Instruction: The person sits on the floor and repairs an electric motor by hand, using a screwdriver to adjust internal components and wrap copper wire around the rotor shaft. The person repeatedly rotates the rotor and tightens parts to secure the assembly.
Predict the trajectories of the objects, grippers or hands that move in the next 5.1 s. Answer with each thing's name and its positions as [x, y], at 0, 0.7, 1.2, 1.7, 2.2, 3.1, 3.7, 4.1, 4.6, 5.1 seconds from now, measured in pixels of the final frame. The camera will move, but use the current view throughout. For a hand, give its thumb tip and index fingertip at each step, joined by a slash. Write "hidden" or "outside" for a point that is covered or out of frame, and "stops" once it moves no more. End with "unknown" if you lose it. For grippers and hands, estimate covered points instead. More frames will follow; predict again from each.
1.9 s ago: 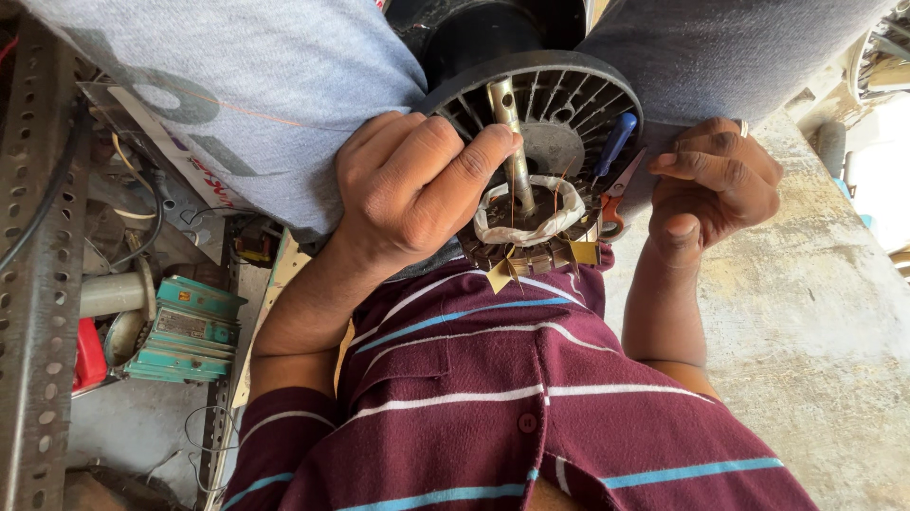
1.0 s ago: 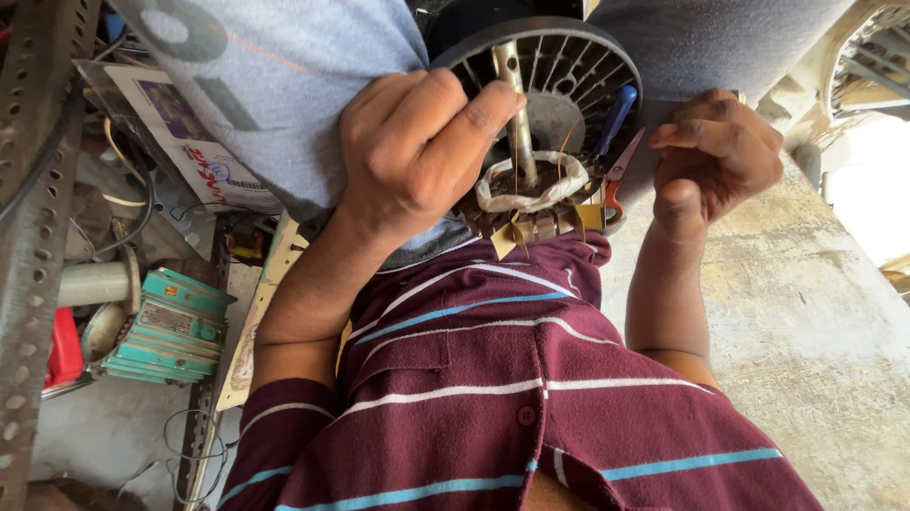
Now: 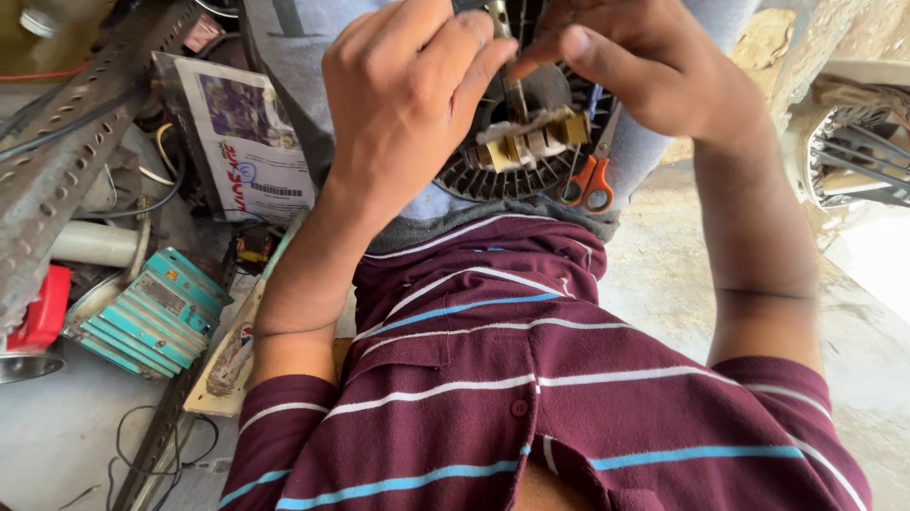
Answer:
motor rotor with shaft: [526, 138] [526, 138] [520, 108] [518, 102] [522, 106] [531, 131] [545, 160] [545, 160] [523, 128] [521, 125]
thin copper wire: [509, 94] [528, 167] [528, 230] [490, 75] [518, 83] [490, 90] [502, 140] [512, 179] [485, 84] hidden
left hand: [510, 50]/[480, 34] [548, 242]/[548, 225] [513, 295]/[507, 293] [486, 16]/[455, 25] outside [493, 49]/[470, 44] [566, 21]/[542, 37] [501, 219]/[512, 204] [497, 25]/[475, 21] [538, 31]/[539, 27]
right hand: [577, 48]/[532, 71] [577, 74]/[547, 81] [549, 174]/[550, 162] [509, 192]/[524, 149] [535, 25]/outside [517, 192]/[530, 150] [546, 17]/outside [579, 74]/[584, 79] [504, 185]/[522, 135] [534, 19]/outside

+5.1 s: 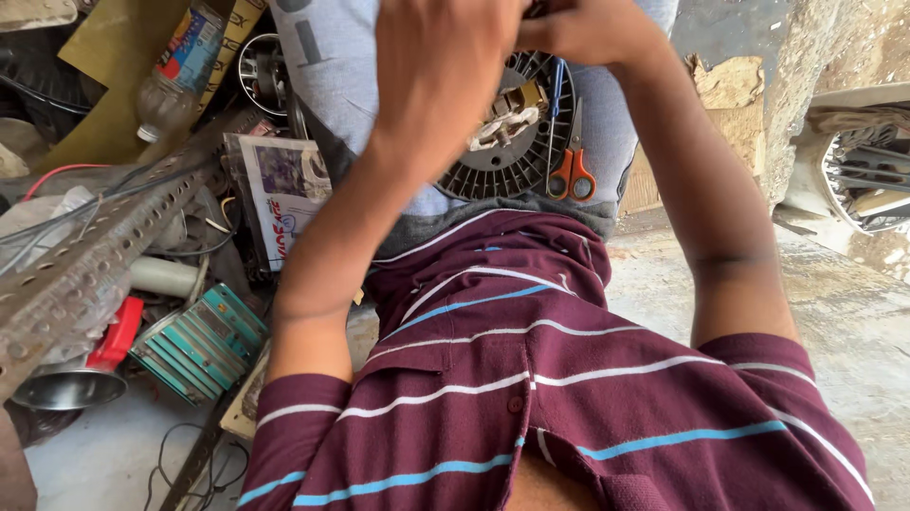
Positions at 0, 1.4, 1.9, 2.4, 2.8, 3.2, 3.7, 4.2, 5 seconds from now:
motor rotor with shaft: [506, 112] [506, 112] [506, 112] [498, 102] [538, 100] [538, 100] [492, 103] stops
thin copper wire: hidden hidden [498, 151] [468, 84] [488, 119] [506, 152] [464, 81] hidden hidden
right hand: [509, 42]/[506, 20] [501, 33]/[499, 0] [541, 92]/[523, 90] [507, 174]/[510, 134] [520, 16]/outside [541, 29]/[558, 34] [501, 172]/[504, 129] [528, 28]/[524, 22] [501, 159]/[501, 125]

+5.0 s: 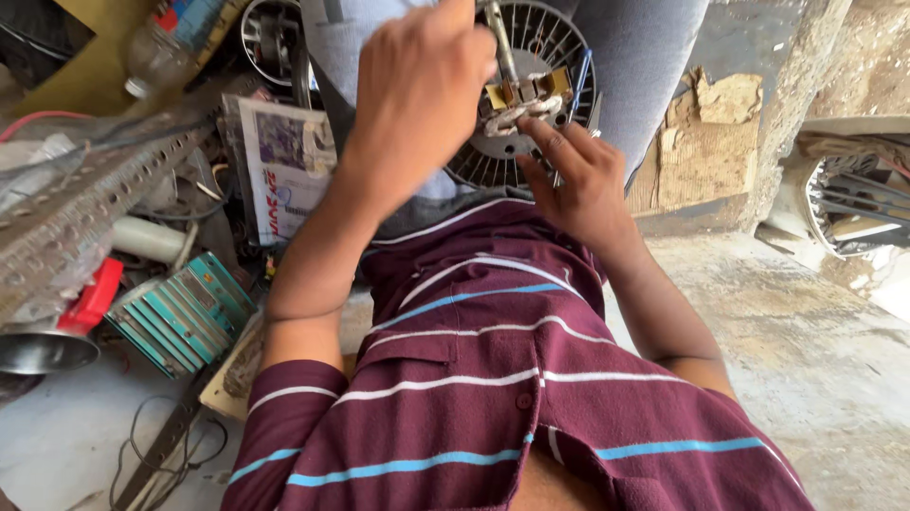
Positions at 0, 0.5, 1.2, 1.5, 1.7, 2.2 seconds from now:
right hand: [520, 155]/[524, 121] [542, 13]/[538, 4] [522, 154]/[528, 132] [515, 157]/[521, 120] [508, 168]/[516, 160] [513, 135]/[510, 88]

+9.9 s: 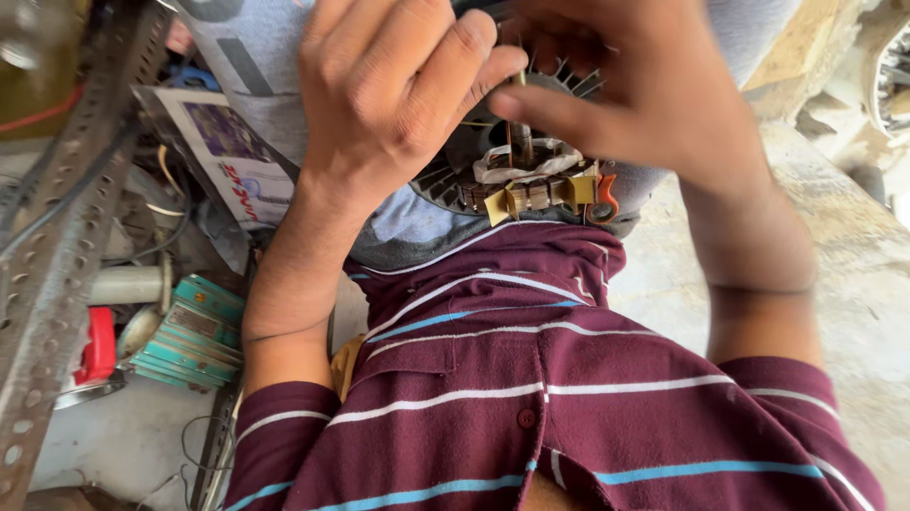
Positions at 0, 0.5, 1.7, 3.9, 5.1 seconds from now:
motor rotor with shaft: [532, 179] [523, 181] [559, 187] stops
thin copper wire: [509, 135] [482, 97] [491, 161] hidden hidden
left hand: [519, 45]/[468, 32] [480, 26]/[447, 14] [509, 33]/[471, 30] [558, 159]/[533, 177] [543, 55]/[532, 87]
right hand: [517, 103]/[534, 42] [568, 216]/[580, 174] [495, 127]/[505, 78] [566, 44]/[559, 21] outside

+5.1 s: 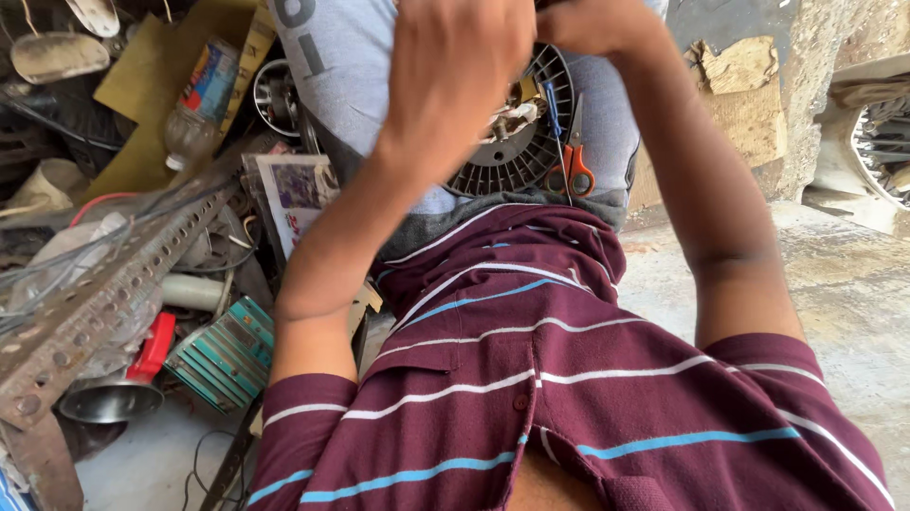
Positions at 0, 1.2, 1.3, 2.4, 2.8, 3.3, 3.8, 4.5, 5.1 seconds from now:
motor rotor with shaft: [515, 111] [515, 111] [515, 111] [515, 111] [515, 111] [515, 111] [515, 111] [515, 111] [504, 92]
thin copper wire: hidden hidden hidden hidden [504, 153] hidden hidden [516, 126] hidden
left hand: [492, 24]/[490, 47] [511, 66]/[507, 76] [518, 98]/[513, 106] [532, 27]/[521, 43] [513, 197]/[505, 176] unknown
right hand: [505, 35]/[507, 20] [519, 42]/[520, 30] [522, 48]/[522, 37] [528, 22]/[518, 1] [544, 118]/[535, 111] [527, 146]/[539, 118] unknown

